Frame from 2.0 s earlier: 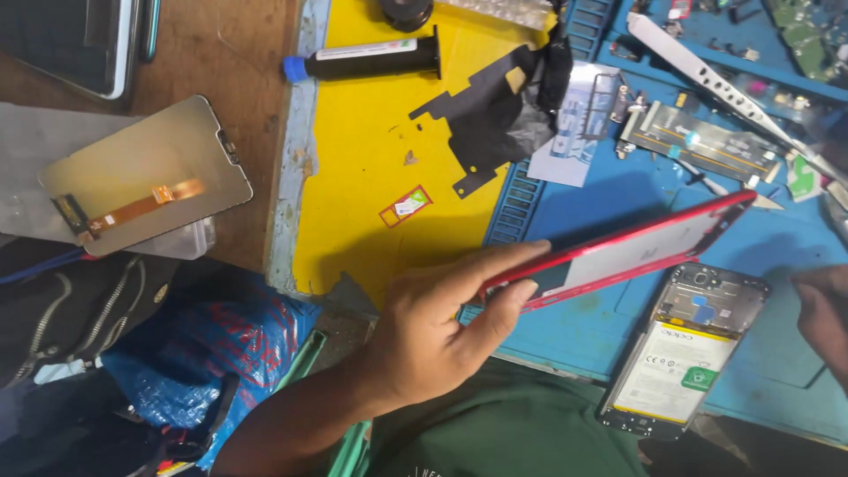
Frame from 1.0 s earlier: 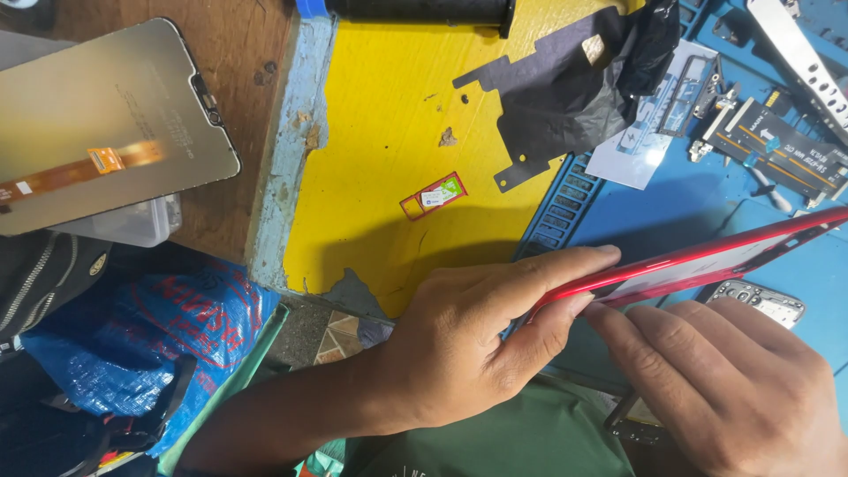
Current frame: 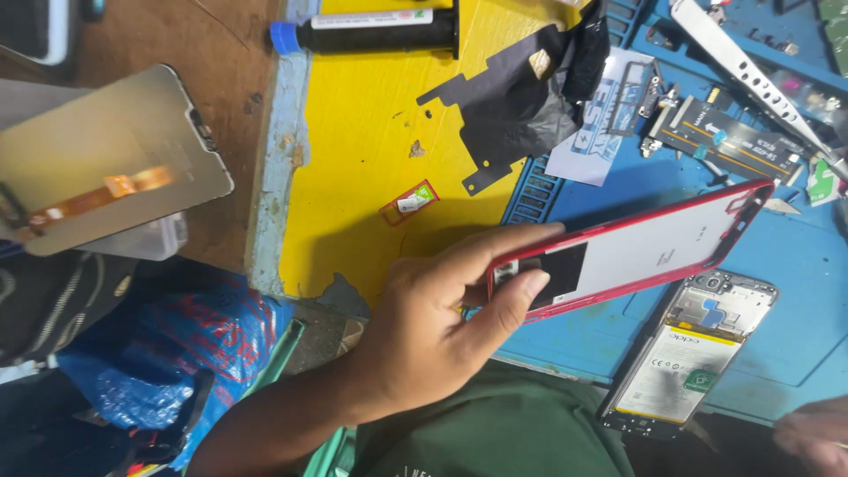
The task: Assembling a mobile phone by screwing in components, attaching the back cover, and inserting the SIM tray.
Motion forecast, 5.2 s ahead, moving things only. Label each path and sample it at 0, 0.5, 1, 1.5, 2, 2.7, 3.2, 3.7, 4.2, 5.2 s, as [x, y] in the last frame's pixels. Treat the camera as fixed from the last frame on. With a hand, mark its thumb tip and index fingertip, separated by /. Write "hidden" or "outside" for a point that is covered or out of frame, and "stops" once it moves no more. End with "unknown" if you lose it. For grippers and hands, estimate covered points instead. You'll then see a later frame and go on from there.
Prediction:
red phone back cover: [631, 254] [588, 243] [542, 257] [619, 318] [644, 335] [657, 333] stops
phone body with battery and screen: [689, 352] [715, 374] [762, 437] outside outside outside outside outside outside outside
left hand: [537, 286]/[554, 235] [540, 278]/[547, 224] [511, 306]/[520, 233] [619, 354]/[629, 304] [675, 363]/[678, 313] [645, 354]/[641, 270] [611, 359]/[603, 266] outside outside outside

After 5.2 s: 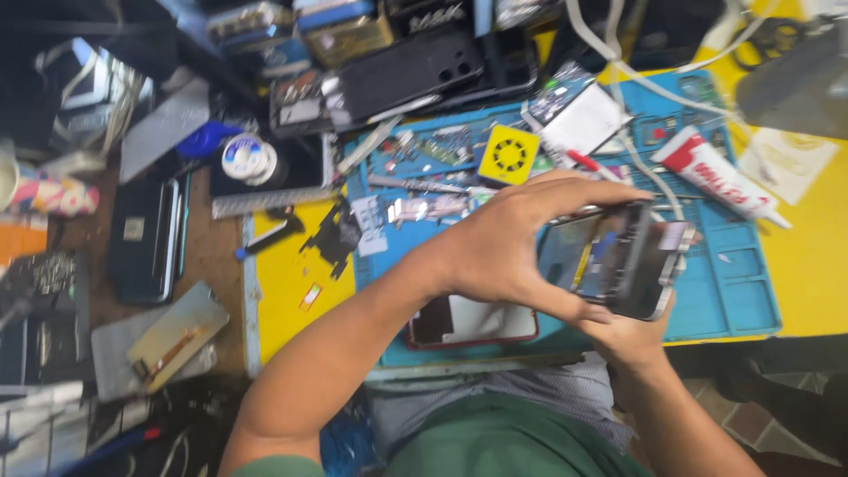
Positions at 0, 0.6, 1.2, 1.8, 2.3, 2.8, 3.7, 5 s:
phone body with battery and screen: [612, 261] [601, 301] [586, 296] [597, 292] [588, 293] [496, 310] [461, 321] [440, 306]
left hand: [599, 314]/[642, 199] [397, 306]/[393, 279] [395, 315]/[388, 283] [405, 312]/[407, 289] [404, 300]/[425, 288] [396, 299]/[408, 321] [391, 300]/[426, 293] [406, 276]/[435, 285]
right hand: [565, 303]/[602, 251] [619, 346]/[599, 262] [602, 339]/[576, 274] [602, 340]/[579, 275] [580, 350]/[570, 266] [516, 350]/[506, 266] [489, 351]/[462, 278] [464, 332]/[452, 283]

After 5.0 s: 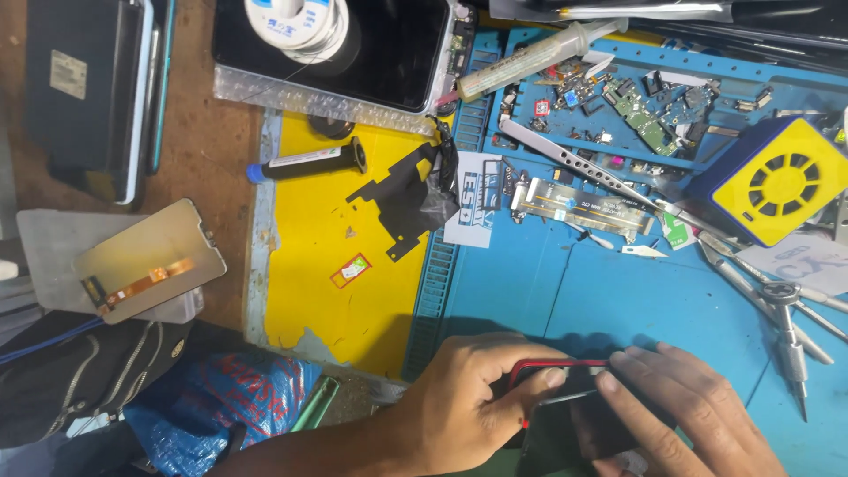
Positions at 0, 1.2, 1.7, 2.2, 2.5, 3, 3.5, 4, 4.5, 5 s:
red phone back cover: [556, 384] [564, 372] [569, 365] [561, 328] [597, 324] [609, 366] [598, 387] [608, 365] [631, 343] [622, 338]
phone body with battery and screen: [583, 417] [601, 402] [603, 404] [603, 404] [591, 401] [613, 397] [608, 413] [607, 396] [635, 358] [630, 351]
left hand: [560, 376]/[576, 369] [562, 366]/[570, 363] [571, 360]/[580, 355] [581, 343]/[579, 330] [564, 325]/[562, 321] [499, 342]/[530, 322] [534, 378]/[548, 310] [539, 352]/[553, 320] [556, 345]/[579, 309] [549, 348]/[572, 318]
right hand: [600, 459]/[602, 373] [612, 365]/[595, 379] [619, 378]/[577, 348] [605, 357]/[578, 357] [625, 367]/[602, 356] [665, 359]/[635, 340] [664, 374]/[642, 367] [665, 380]/[649, 357] [693, 344]/[678, 326] [692, 341]/[676, 314]

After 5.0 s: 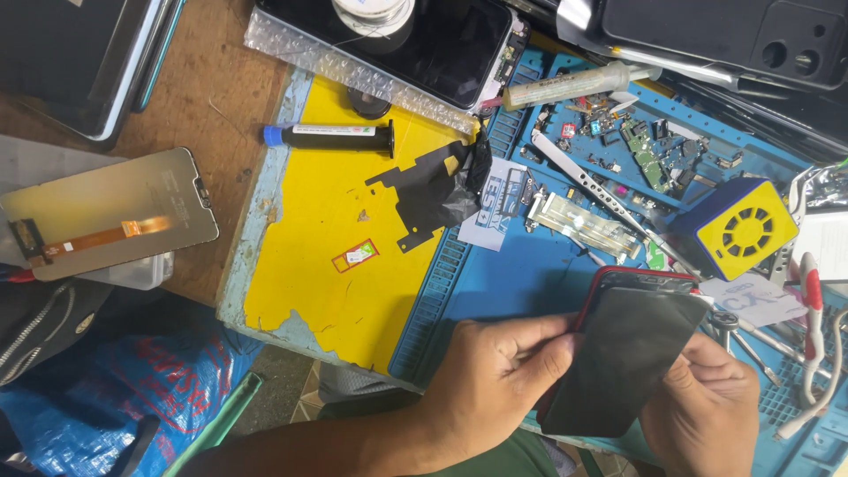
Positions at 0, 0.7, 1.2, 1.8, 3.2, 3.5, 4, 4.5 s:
red phone back cover: [610, 344] [616, 326] [629, 328] [560, 446] outside outside outside outside
phone body with battery and screen: [625, 355] [638, 339] [648, 339] [562, 464] outside outside outside outside
left hand: [574, 344]/[589, 319] [563, 359]/[575, 333] [559, 376]/[567, 352] [521, 467]/[563, 394] outside outside outside/[456, 468] outside
right hand: [667, 352]/[652, 327] [660, 348]/[644, 355] [680, 338]/[669, 315] [588, 439]/[579, 420] outside outside outside outside

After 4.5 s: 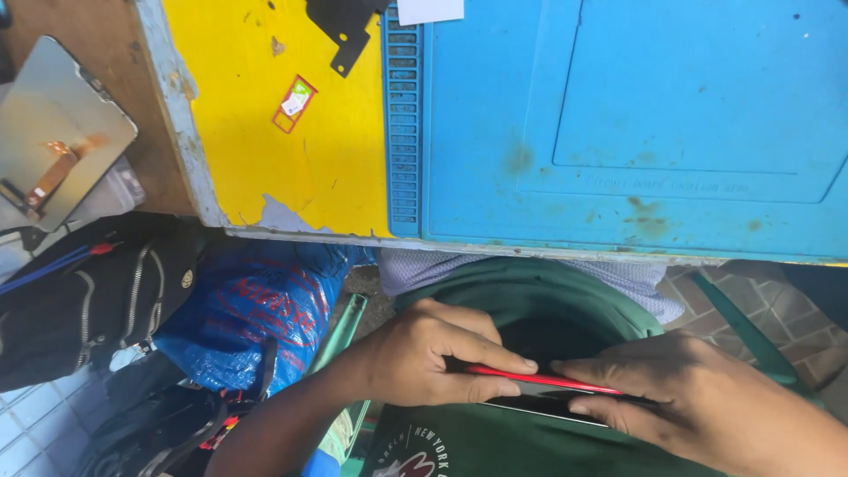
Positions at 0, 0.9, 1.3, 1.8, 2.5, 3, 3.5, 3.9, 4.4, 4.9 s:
red phone back cover: [543, 380] [556, 384] [549, 377] [566, 374] [580, 375] [575, 372] [527, 364] [542, 315] [688, 144] [611, 191]
phone body with battery and screen: [546, 401] [558, 406] [566, 401] [588, 397] [589, 396] [587, 393] [531, 390] [577, 354] [714, 178] [681, 224]
left hand: [510, 389]/[531, 364] [538, 381]/[549, 376] [546, 377]/[554, 372] [560, 377]/[555, 370] [555, 379]/[555, 368] [561, 380]/[567, 368] [558, 381]/[571, 375] [556, 367]/[628, 302] [719, 428]/[663, 218] outside/[619, 252]
right hand: [580, 421]/[547, 380] [585, 416]/[554, 376] [593, 412]/[562, 372] [633, 388]/[585, 350] [631, 406]/[599, 359] [631, 400]/[602, 367] [614, 382]/[575, 361] [746, 194]/[692, 148] [566, 260]/[644, 137] [567, 278]/[680, 134]

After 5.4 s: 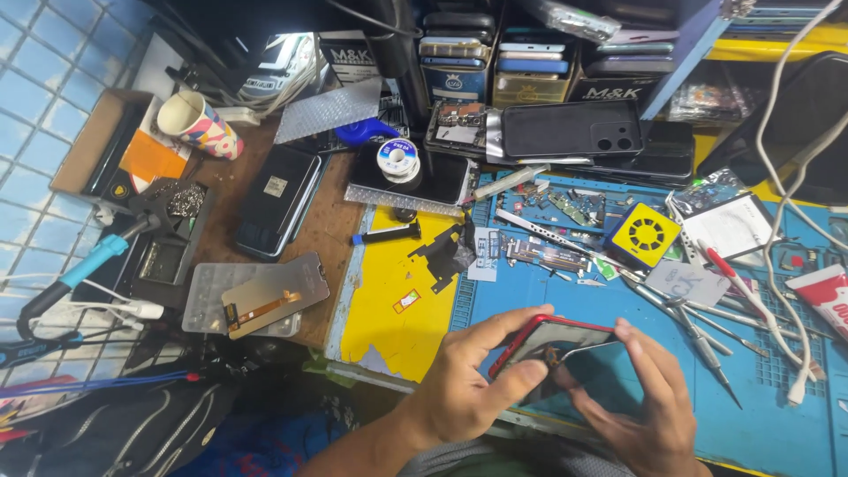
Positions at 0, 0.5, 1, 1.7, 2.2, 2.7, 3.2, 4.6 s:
red phone back cover: [550, 338] [568, 349] [549, 347] [559, 360] [564, 368] [559, 354] [554, 364] [549, 358]
phone body with battery and screen: [583, 364] [577, 368] [570, 364] [564, 377] [570, 384] [564, 377] [565, 376] [555, 373]
left hand: [532, 361]/[552, 315] [537, 356]/[550, 322] [535, 365]/[535, 303] [520, 367]/[531, 335] [520, 373]/[530, 353] [520, 355]/[536, 337] [501, 335]/[535, 329] [522, 372]/[538, 341]
right hand: [573, 383]/[631, 345] [573, 382]/[625, 361] [571, 378]/[631, 355] [587, 389]/[625, 378] [589, 393]/[619, 391] [591, 399]/[613, 381] [600, 427]/[591, 366] [584, 408]/[572, 367]

